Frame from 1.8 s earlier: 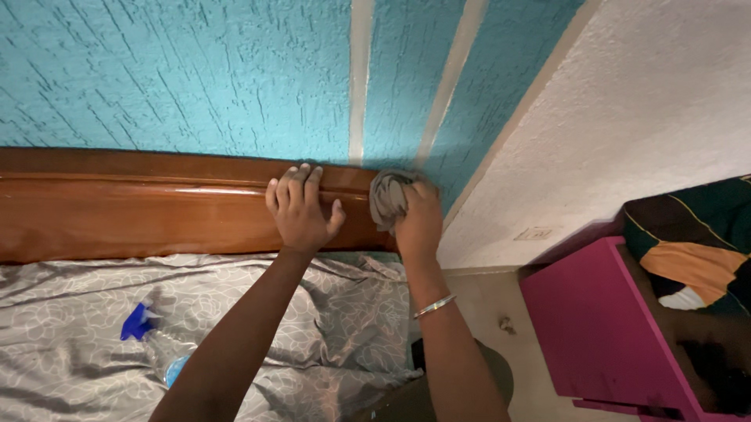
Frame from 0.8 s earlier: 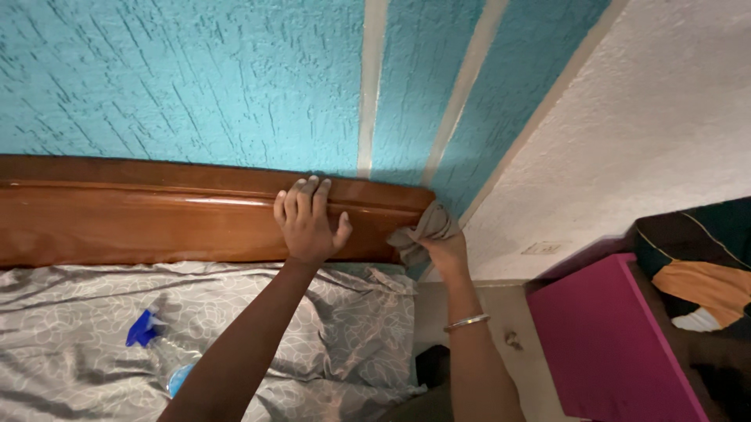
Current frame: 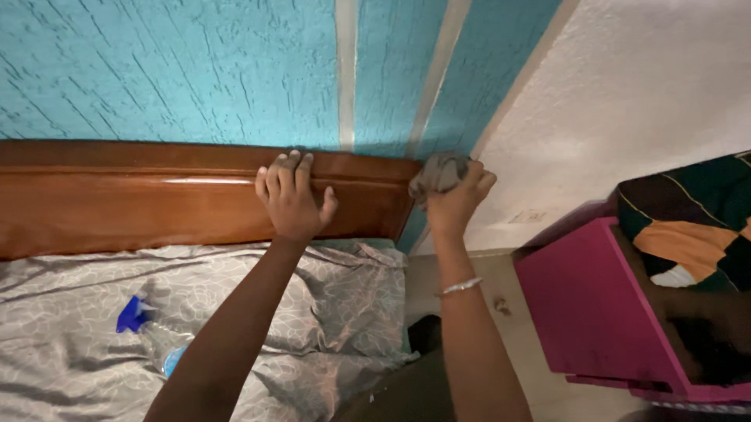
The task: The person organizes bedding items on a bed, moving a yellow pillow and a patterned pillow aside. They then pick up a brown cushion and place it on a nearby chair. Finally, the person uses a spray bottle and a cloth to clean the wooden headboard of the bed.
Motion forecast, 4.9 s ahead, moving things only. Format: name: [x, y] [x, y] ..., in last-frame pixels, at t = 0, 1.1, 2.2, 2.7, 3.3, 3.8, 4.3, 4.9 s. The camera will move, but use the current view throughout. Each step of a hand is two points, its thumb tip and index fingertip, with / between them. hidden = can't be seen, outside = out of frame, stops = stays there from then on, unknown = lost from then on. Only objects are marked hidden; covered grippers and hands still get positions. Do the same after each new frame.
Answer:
olive-grey cleaning cloth: [439, 177] [434, 173] [380, 178] [370, 184] [389, 176] [350, 155] [400, 167] [360, 166]
right hand: [436, 188]/[462, 163] [425, 184]/[447, 164] [372, 194]/[380, 160] [378, 200]/[368, 177] [398, 171]/[410, 157] [342, 194]/[334, 159] [396, 196]/[399, 160] [353, 194]/[351, 154]

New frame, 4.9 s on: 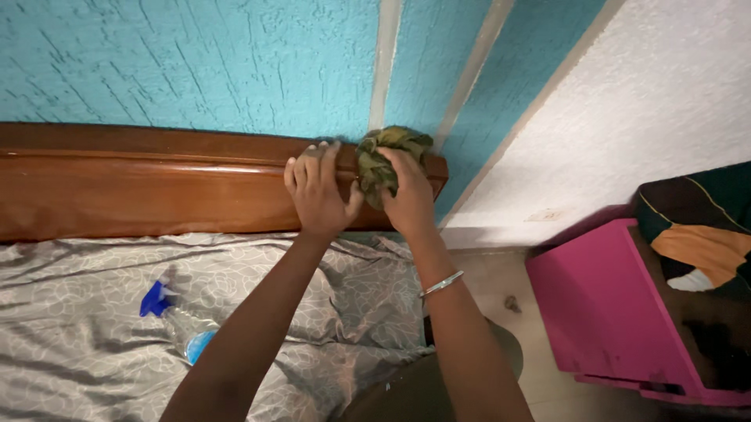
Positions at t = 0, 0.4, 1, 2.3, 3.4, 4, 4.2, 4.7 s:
olive-grey cleaning cloth: [387, 159] [392, 157] [320, 146] [374, 163] [340, 162] [367, 165] [339, 165] [253, 168]
left hand: [354, 182]/[330, 143] [398, 205]/[403, 159] [335, 186]/[320, 144] [374, 189]/[369, 153] [354, 188]/[347, 166] [355, 188]/[370, 152] [323, 184]/[337, 150] [245, 192]/[249, 171]
right hand: [379, 187]/[379, 147] [420, 184]/[425, 147] [419, 208]/[419, 160] [416, 211]/[422, 162] stops

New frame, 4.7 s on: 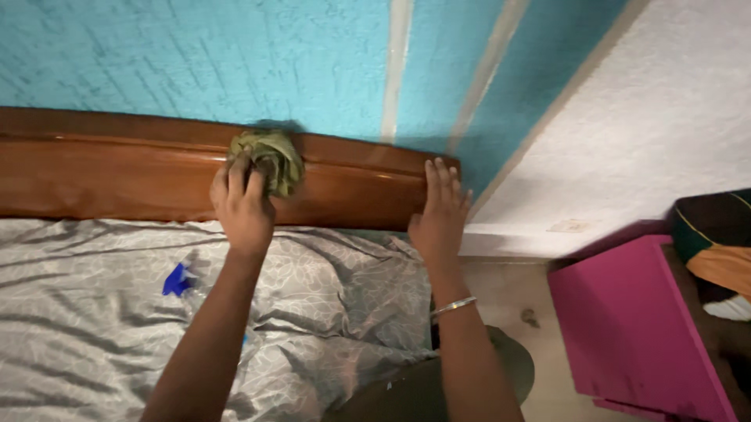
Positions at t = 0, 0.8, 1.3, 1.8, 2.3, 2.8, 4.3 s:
olive-grey cleaning cloth: [266, 162] [323, 192] [321, 193] [378, 198] [350, 207] [291, 219] [392, 207]
left hand: [257, 184]/[262, 164] [377, 223]/[348, 199] [327, 201]/[308, 184] [395, 205]/[363, 184] [349, 223]/[346, 200] [294, 217]/[279, 204] [412, 208]/[421, 200]

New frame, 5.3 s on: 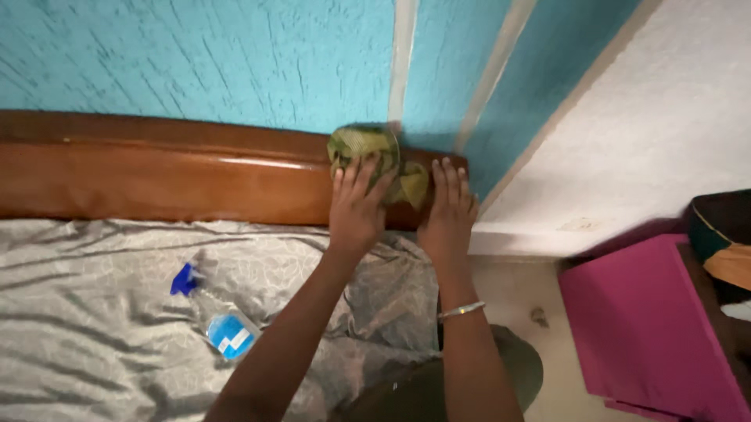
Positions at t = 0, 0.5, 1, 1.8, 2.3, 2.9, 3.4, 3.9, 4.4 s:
olive-grey cleaning cloth: [374, 163] [243, 159] [360, 164] [314, 159] [259, 145] [393, 163] [382, 130] [390, 165] [410, 164]
left hand: [375, 205]/[387, 170] [262, 175]/[235, 140] [373, 172]/[368, 151] [322, 178]/[320, 148] [277, 156]/[253, 142] [403, 188]/[396, 172] [399, 136]/[401, 124] [406, 194]/[409, 168] [410, 192]/[427, 161]

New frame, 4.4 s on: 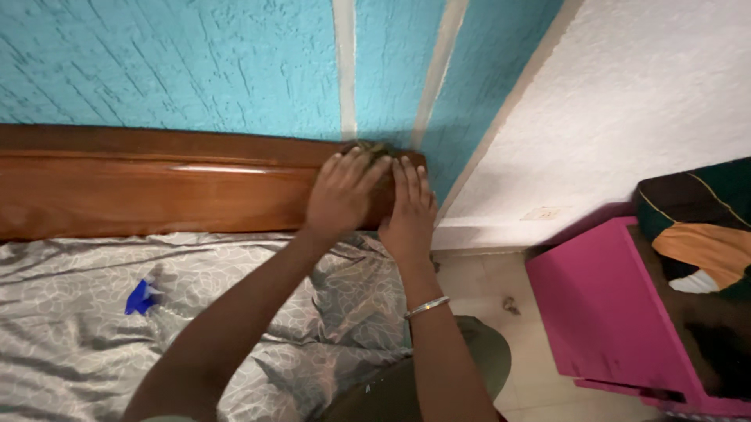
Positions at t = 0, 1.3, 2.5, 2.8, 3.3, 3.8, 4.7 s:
olive-grey cleaning cloth: [366, 159] [206, 150] [426, 186] [433, 182] [448, 178] [436, 168] [435, 176]
left hand: [369, 188]/[383, 156] [218, 162]/[203, 138] [428, 200]/[428, 169] [295, 161]/[287, 137] [283, 167]/[274, 143] stops
right hand: [394, 214]/[398, 163] [398, 217]/[396, 165] [421, 205]/[442, 177] [435, 198]/[455, 181] [427, 192]/[454, 179] [430, 181]/[445, 170] [438, 181]/[450, 169]

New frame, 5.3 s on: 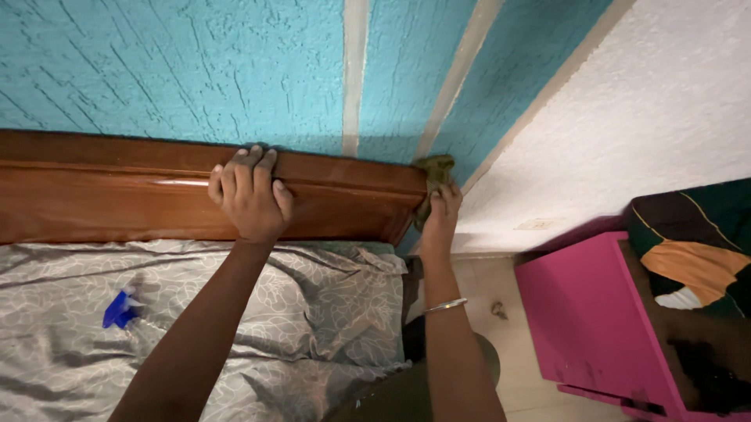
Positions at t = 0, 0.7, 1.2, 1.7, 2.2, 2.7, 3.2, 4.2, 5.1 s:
olive-grey cleaning cloth: [434, 182] [410, 233] [365, 178] [359, 192] [338, 188] [248, 173] [177, 166] [362, 235] [242, 232]
left hand: [279, 178]/[270, 152] [281, 178]/[271, 151] [280, 176]/[272, 150] [356, 208]/[350, 174] [357, 206]/[341, 170] [256, 174]/[250, 149] [196, 185]/[176, 149] [352, 247]/[373, 230] [244, 230]/[244, 225]
right hand: [438, 195]/[441, 183] [417, 223]/[409, 213] [366, 198]/[370, 172] [373, 206]/[388, 171] [385, 217]/[391, 179] [394, 227]/[393, 180] [392, 228]/[396, 180] [388, 228]/[393, 179] [387, 233]/[391, 182]

